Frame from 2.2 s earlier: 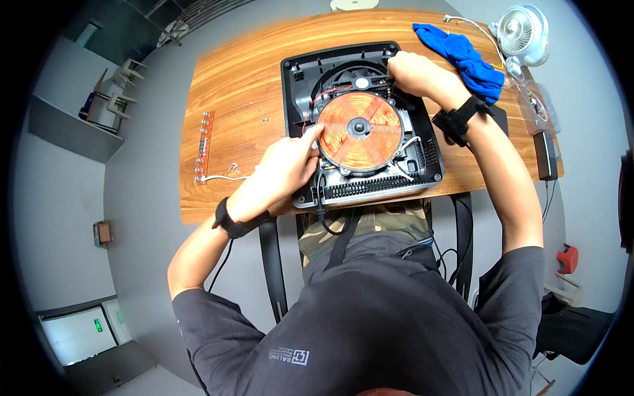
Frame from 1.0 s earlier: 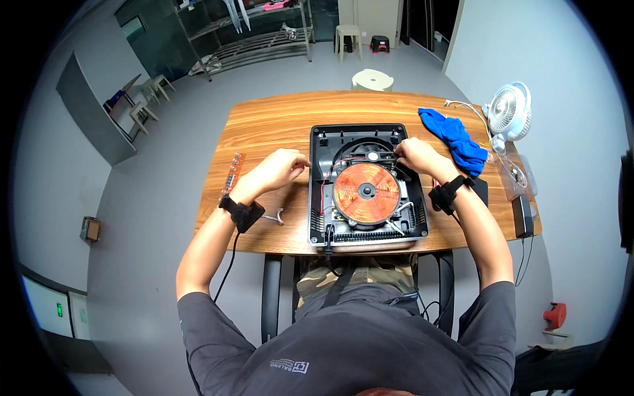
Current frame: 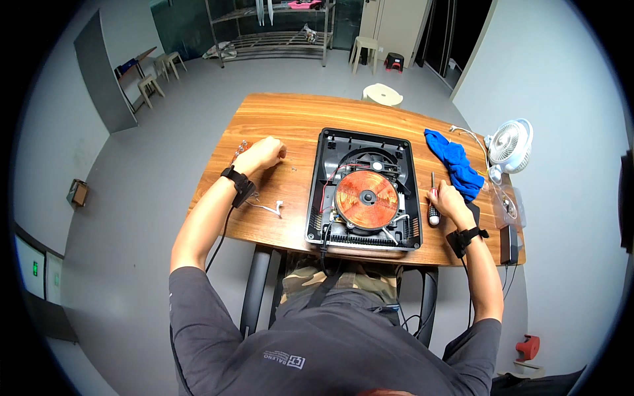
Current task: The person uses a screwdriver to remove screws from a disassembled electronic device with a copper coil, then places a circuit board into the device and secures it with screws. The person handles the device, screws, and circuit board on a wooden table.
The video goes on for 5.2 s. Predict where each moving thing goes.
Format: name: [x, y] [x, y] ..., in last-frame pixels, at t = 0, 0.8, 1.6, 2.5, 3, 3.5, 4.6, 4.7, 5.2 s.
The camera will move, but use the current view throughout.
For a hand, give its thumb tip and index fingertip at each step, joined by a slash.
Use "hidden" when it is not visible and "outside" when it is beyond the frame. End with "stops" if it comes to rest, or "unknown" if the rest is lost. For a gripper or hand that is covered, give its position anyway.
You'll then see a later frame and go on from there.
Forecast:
red-handled screwdriver: [433, 204] [430, 202] [427, 199] [401, 164] [395, 172] [401, 176] [430, 137] [426, 140] [424, 143]
small metal screw: [293, 169] hidden hidden [355, 160] [360, 162] [363, 164] hidden hidden hidden
left hand: [277, 158]/[281, 155] [294, 169]/[295, 164] [301, 153]/[300, 150] [348, 159]/[350, 158] [353, 162]/[356, 160] [357, 164]/[359, 162] [375, 187]/[382, 167] [379, 194]/[383, 172] [378, 197]/[381, 175]
right hand: [429, 192]/[442, 191] [424, 196]/[435, 193] [422, 194]/[432, 194] [406, 175]/[408, 161] [398, 182]/[398, 169] [405, 191]/[401, 172] [421, 130]/[433, 116] [417, 134]/[428, 119] [413, 137]/[423, 123]

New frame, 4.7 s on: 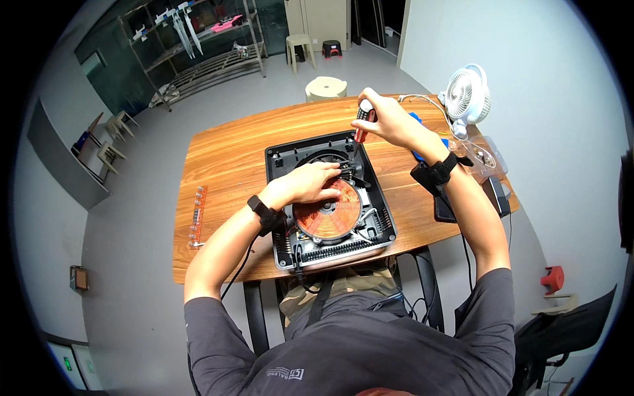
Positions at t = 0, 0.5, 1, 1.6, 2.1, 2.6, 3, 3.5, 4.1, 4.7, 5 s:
right hand: [354, 123]/[362, 104] [351, 129]/[357, 110] [345, 130]/[355, 116] [350, 112]/[363, 116] [335, 115]/[356, 111] [341, 118]/[354, 108] [343, 118]/[357, 107] [350, 118]/[347, 108] [348, 124]/[347, 113] [351, 124]/[350, 119] [346, 120]/[355, 115]

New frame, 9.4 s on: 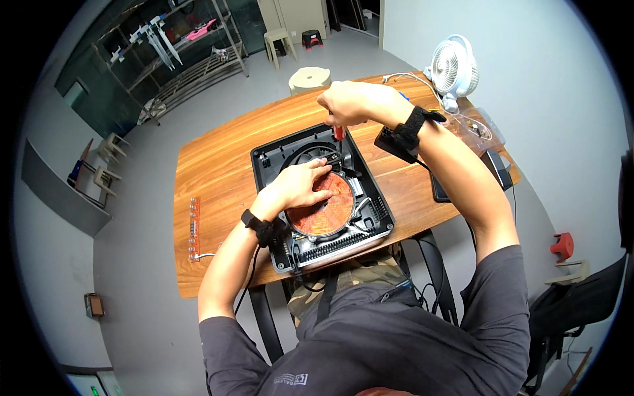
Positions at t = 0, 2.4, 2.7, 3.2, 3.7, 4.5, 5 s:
red-handled screwdriver: [339, 133] [333, 136] [333, 137] [324, 119] [284, 130] stops
small metal screw: hidden hidden hidden [258, 179] [260, 158] stops
left hand: [328, 195]/[326, 167] [242, 203]/[239, 201] [239, 194]/[239, 191] [253, 183]/[255, 179] [254, 163]/[258, 161] [253, 158]/[256, 153] [251, 161]/[259, 157]
right hand: [328, 122]/[336, 112] [325, 124]/[339, 127] [326, 125]/[339, 127] [312, 109]/[325, 103] [289, 124]/[295, 112] [296, 119]/[300, 113] [297, 117]/[301, 113]

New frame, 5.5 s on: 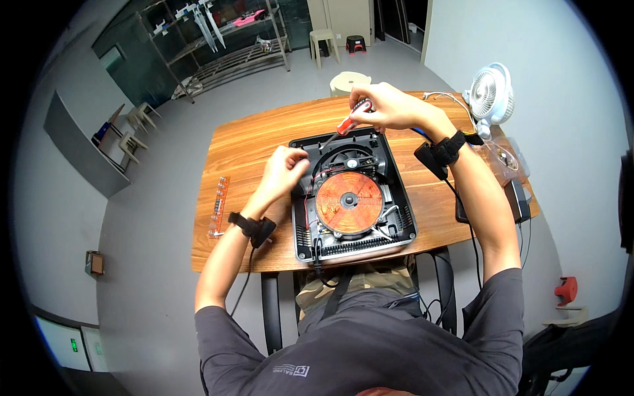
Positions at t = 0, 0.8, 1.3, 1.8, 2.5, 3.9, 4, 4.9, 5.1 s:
red-handled screwdriver: [345, 126] [336, 142] [331, 145] [328, 141] [314, 143] [321, 144] [323, 143] [317, 139] [321, 143]
left hand: [307, 163]/[304, 154] [328, 191]/[326, 175] [327, 189]/[326, 174] [326, 189]/[324, 176] [322, 149]/[317, 143] [326, 153]/[322, 143] stops
right hand: [351, 118]/[357, 109] [336, 139]/[341, 127] [330, 138]/[336, 127] [316, 127]/[335, 130] [313, 134]/[308, 119] [315, 132]/[321, 130] [315, 130]/[322, 129] [320, 135]/[318, 124] [316, 134]/[319, 123]

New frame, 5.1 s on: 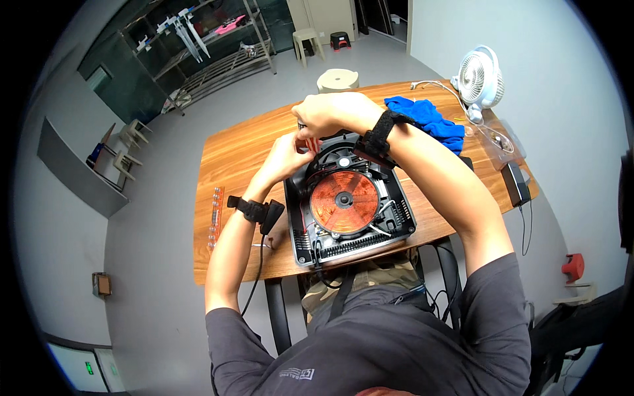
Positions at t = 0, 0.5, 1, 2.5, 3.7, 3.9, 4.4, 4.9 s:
red-handled screwdriver: [310, 145] [308, 142] [306, 140] [311, 142] [313, 122] [333, 130] [406, 131] [416, 157]
left hand: [320, 155]/[315, 143] [319, 148]/[312, 142] [318, 146]/[309, 133] [320, 151]/[311, 130] [320, 133]/[316, 123] [329, 138]/[331, 126] [331, 153]/[335, 142] [325, 172]/[324, 161]
right hand: [304, 136]/[306, 125] [302, 134]/[312, 125] [301, 135]/[306, 119] [302, 136]/[308, 125] [311, 124]/[321, 107] [335, 141]/[346, 125] [402, 142]/[410, 127] [411, 165]/[422, 152]

